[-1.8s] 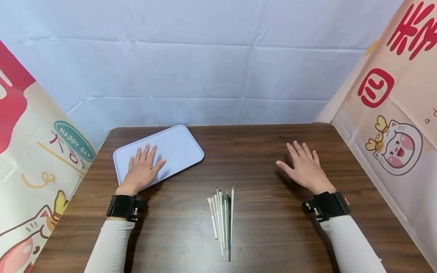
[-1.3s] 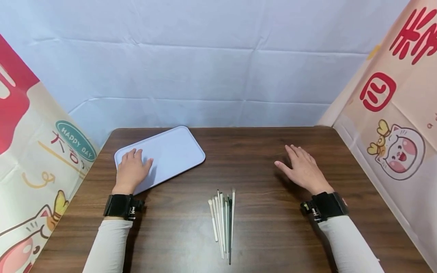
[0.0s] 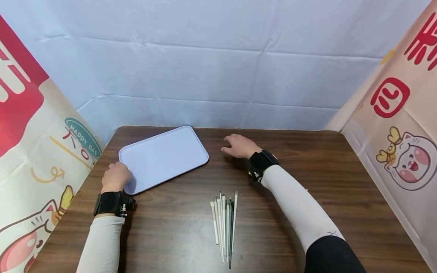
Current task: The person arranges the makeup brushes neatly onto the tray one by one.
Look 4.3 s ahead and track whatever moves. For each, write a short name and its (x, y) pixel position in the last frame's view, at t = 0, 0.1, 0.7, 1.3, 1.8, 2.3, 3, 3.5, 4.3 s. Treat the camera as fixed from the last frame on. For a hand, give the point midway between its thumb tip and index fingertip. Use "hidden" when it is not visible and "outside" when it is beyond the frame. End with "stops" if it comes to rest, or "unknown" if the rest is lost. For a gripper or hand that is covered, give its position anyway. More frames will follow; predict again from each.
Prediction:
pale blue tray: (164, 159) (164, 158) (166, 159) (176, 157) (189, 155) (203, 155) (220, 153) (227, 152) (227, 151)
left hand: (127, 172) (127, 172) (130, 171) (140, 168) (152, 163) (167, 158) (186, 149) (193, 146) (192, 151)
right hand: (228, 144) (224, 144) (213, 151) (223, 154) (234, 154) (249, 155) (265, 155) (271, 157) (272, 158)

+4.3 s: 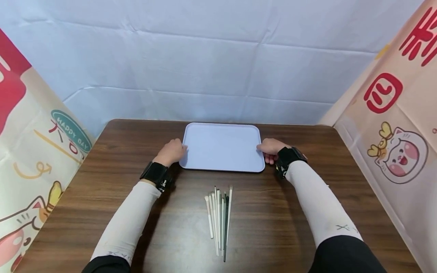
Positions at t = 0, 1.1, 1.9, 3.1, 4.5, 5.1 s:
short white makeup brush: (209, 217) (209, 217) (210, 217) (202, 194) (192, 147) (189, 146)
left hand: (187, 146) (207, 189) (211, 208) (208, 192) (196, 145) (193, 142)

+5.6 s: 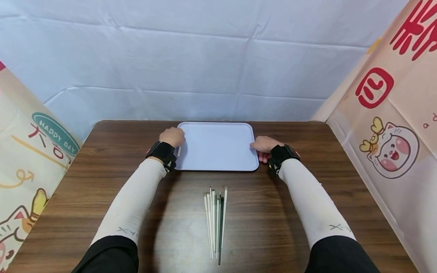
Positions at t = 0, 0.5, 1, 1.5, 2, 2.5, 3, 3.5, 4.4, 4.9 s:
left hand: (186, 139) (185, 139) (186, 139) (187, 139) (188, 139) (187, 140) (188, 144) (192, 150) (198, 170) (201, 185)

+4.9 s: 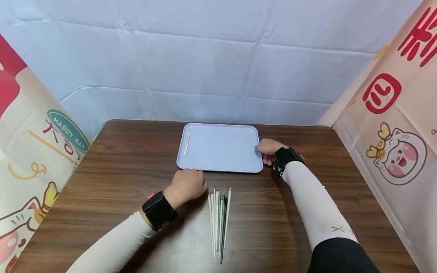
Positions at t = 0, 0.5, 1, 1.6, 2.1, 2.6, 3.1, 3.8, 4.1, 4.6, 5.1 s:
white makeup brush with brown bristles: (211, 225) (211, 225) (211, 225) (211, 225) (203, 225) (199, 221) (195, 197) (190, 166) (190, 157) (192, 148) (192, 148)
left hand: (206, 185) (208, 198) (211, 206) (211, 210) (210, 209) (208, 209) (203, 190) (197, 162) (196, 152) (197, 142) (198, 142)

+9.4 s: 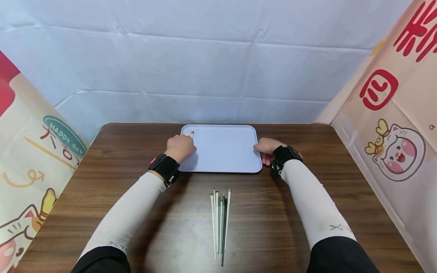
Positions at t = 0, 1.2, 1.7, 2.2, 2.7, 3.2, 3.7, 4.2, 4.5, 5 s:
white makeup brush with pale bristles: (213, 226) (213, 226) (213, 226) (213, 226) (213, 226) (213, 227) (204, 225) (201, 220) (200, 216) (200, 209)
left hand: (195, 150) (201, 177) (206, 190) (210, 202) (213, 210) (213, 210) (209, 212) (207, 209) (206, 205) (205, 197)

